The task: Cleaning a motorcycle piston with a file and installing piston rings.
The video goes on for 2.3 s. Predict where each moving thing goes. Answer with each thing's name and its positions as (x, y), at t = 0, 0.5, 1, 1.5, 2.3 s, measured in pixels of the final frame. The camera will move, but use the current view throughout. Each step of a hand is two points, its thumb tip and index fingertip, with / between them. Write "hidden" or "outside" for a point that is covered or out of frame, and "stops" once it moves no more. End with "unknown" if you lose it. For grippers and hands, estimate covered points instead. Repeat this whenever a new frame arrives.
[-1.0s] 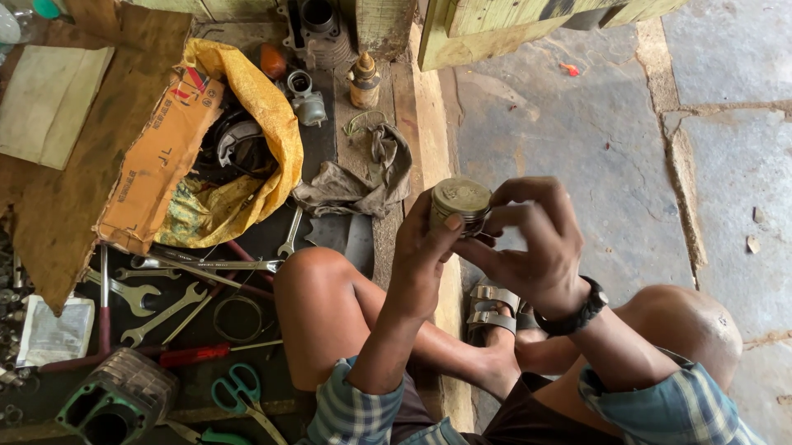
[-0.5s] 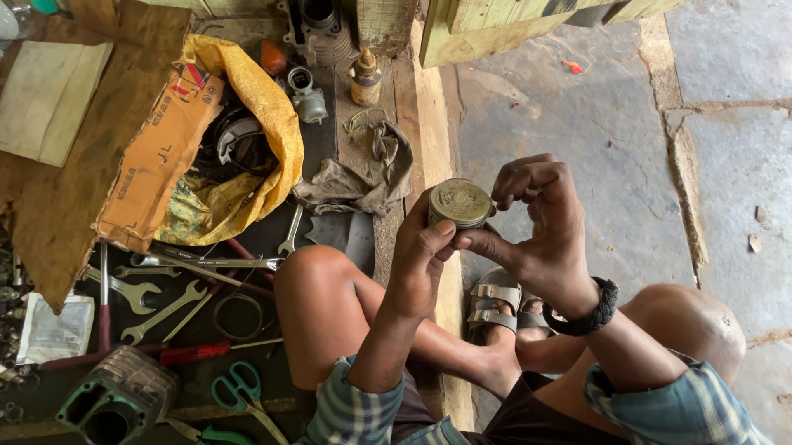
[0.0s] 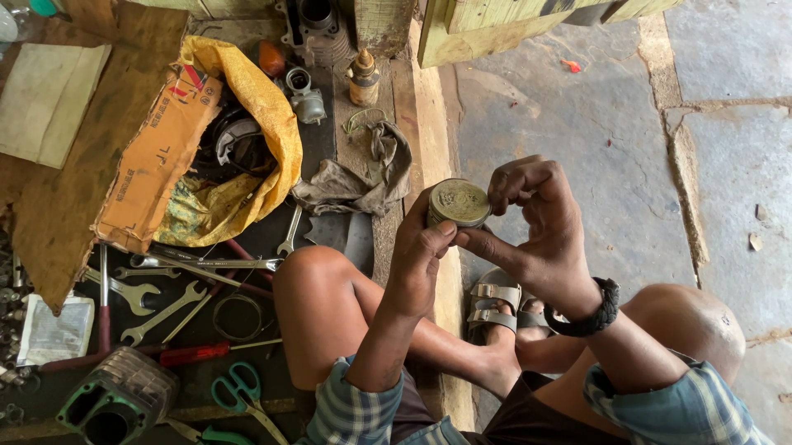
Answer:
left hand: (444, 228)/(461, 192) (443, 228)/(460, 191) (441, 227)/(453, 182) (422, 215)/(448, 188) (417, 207)/(465, 202)
right hand: (461, 242)/(505, 197) (464, 242)/(498, 197) (463, 236)/(498, 193) (470, 229)/(496, 192) (489, 210)/(507, 193)

